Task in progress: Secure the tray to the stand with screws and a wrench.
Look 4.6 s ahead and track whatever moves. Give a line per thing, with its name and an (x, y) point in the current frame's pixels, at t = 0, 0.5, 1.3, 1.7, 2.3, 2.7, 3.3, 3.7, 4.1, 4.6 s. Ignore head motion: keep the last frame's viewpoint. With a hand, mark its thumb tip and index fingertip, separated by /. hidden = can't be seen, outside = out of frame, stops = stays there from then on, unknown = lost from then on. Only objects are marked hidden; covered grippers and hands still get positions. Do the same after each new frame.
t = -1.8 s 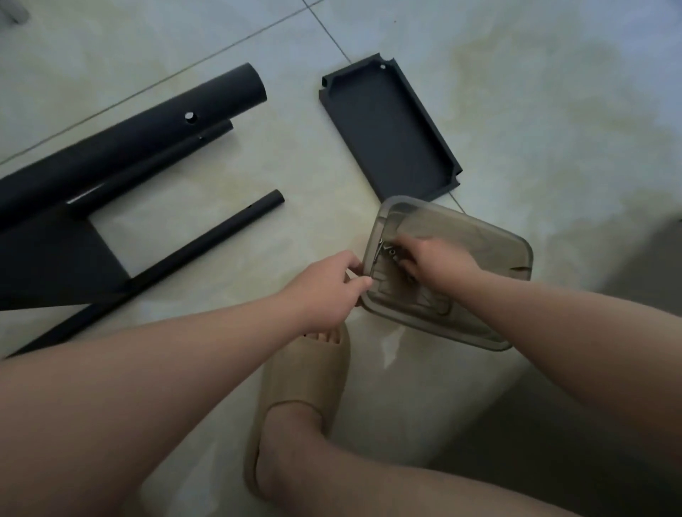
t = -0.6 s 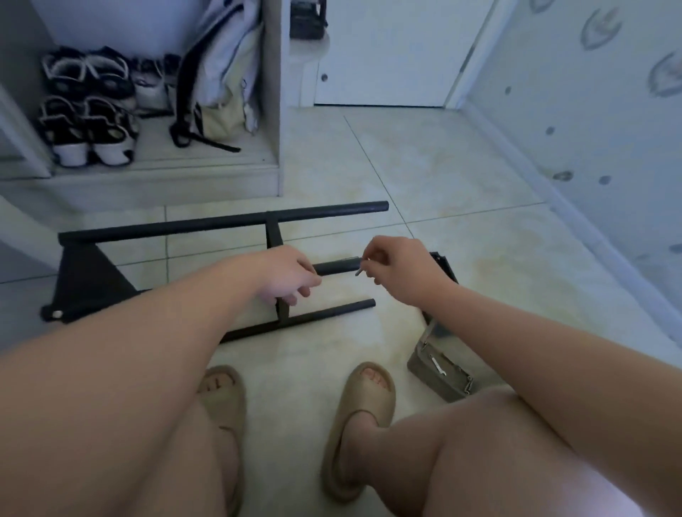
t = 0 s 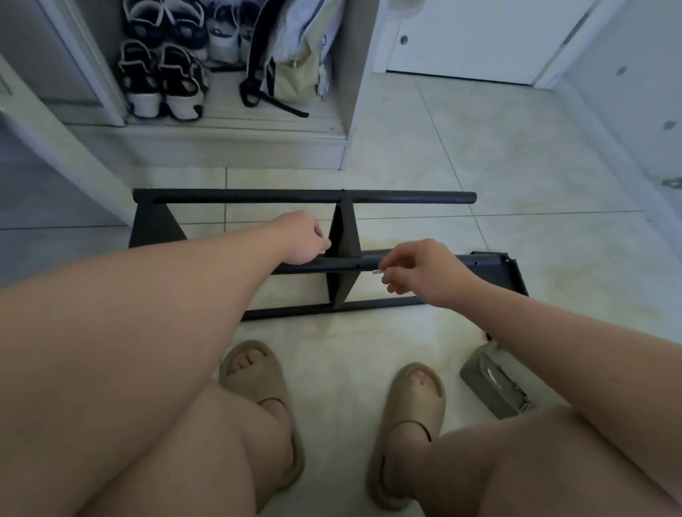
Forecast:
black metal stand with trays: (325, 256) (329, 258) (330, 257) (330, 257) (329, 257) (326, 255) (311, 248) stops
silver screw: (378, 272) (361, 267) stops
left hand: (328, 241)/(321, 250) (351, 234)/(336, 254) (354, 248)/(337, 259) (354, 247)/(338, 254) (355, 248)/(340, 249) (346, 239)/(337, 237) (492, 302)/(490, 281) (496, 358)/(492, 337) (486, 352)/(485, 349) (486, 350)/(481, 351)
right hand: (393, 271)/(384, 275) (375, 271)/(374, 270) (364, 273)/(364, 274) (363, 273)/(363, 274) (357, 268)/(370, 268) (362, 270)/(380, 270) (521, 347)/(532, 302) (525, 371)/(529, 344) (493, 375)/(488, 362) (492, 365)/(492, 363)

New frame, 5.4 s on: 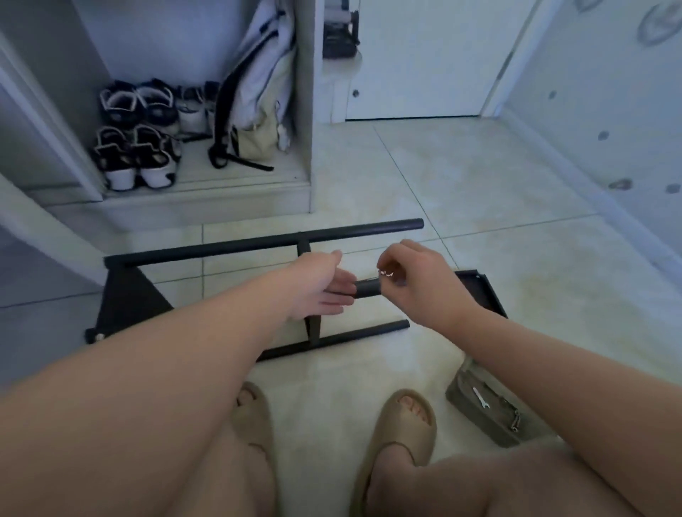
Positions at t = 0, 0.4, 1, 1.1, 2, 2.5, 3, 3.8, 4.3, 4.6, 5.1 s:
black metal stand with trays: (282, 290) (282, 290) (308, 301) (307, 301) (319, 329) (317, 332) stops
silver screw: (316, 301) (316, 301) (314, 299) (314, 299) (325, 355) (326, 350) (327, 349) hidden hidden hidden hidden
small silver nut: (386, 273) (286, 286) hidden hidden hidden hidden hidden hidden hidden hidden hidden
left hand: (339, 255)/(356, 285) (281, 253)/(305, 280) (310, 267)/(302, 288) (311, 269)/(303, 289) (315, 330)/(322, 343) (299, 331)/(323, 332) (317, 335)/(326, 340) (326, 341)/(330, 341) stops
right hand: (389, 278)/(383, 272) (302, 271)/(294, 266) (311, 303)/(328, 296) (310, 304)/(328, 295) (321, 362)/(331, 274) (320, 354)/(330, 277) stops

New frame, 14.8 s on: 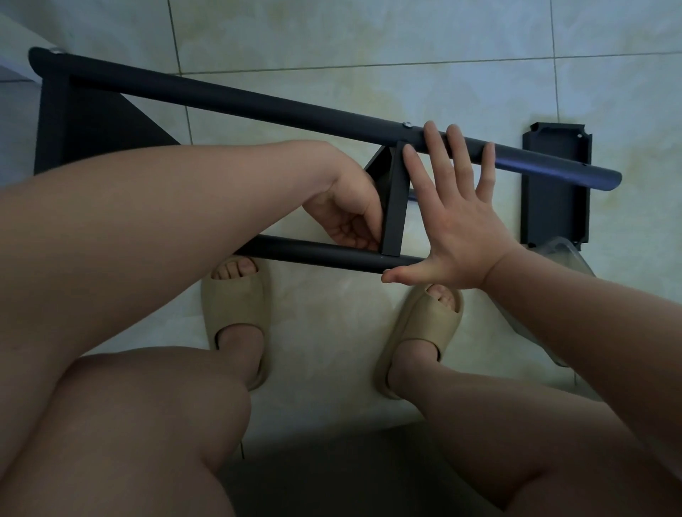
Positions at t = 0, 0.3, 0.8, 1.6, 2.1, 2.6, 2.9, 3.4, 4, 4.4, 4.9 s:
left hand: (377, 241)/(384, 243) (376, 242)/(386, 243) (377, 245)/(387, 250) (375, 243)/(390, 246) (377, 243)/(382, 246) (380, 247)/(385, 253) (372, 243)/(382, 245) (376, 244)/(383, 246) (375, 245)/(384, 246) (375, 247)/(383, 251) (380, 249)/(386, 258)

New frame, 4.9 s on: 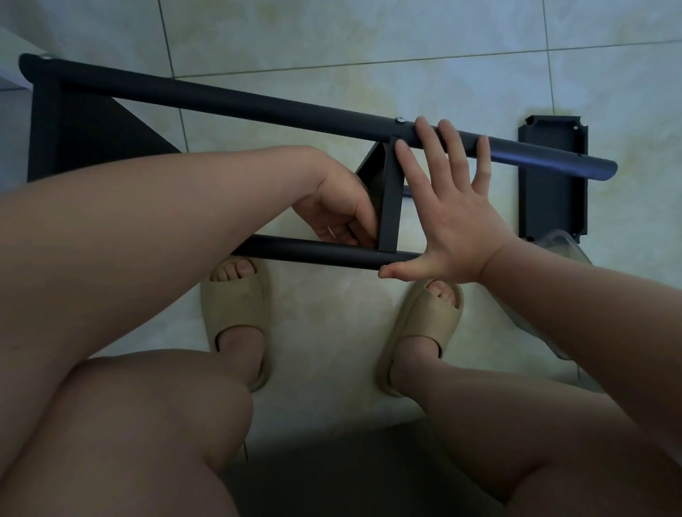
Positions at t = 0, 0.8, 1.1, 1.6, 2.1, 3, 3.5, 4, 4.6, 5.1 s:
left hand: (376, 246)/(383, 254) (374, 244)/(381, 248) (371, 239)/(379, 242) (366, 243)/(377, 241) (370, 242)/(380, 242) (375, 243)/(381, 248) (372, 241)/(379, 245) stops

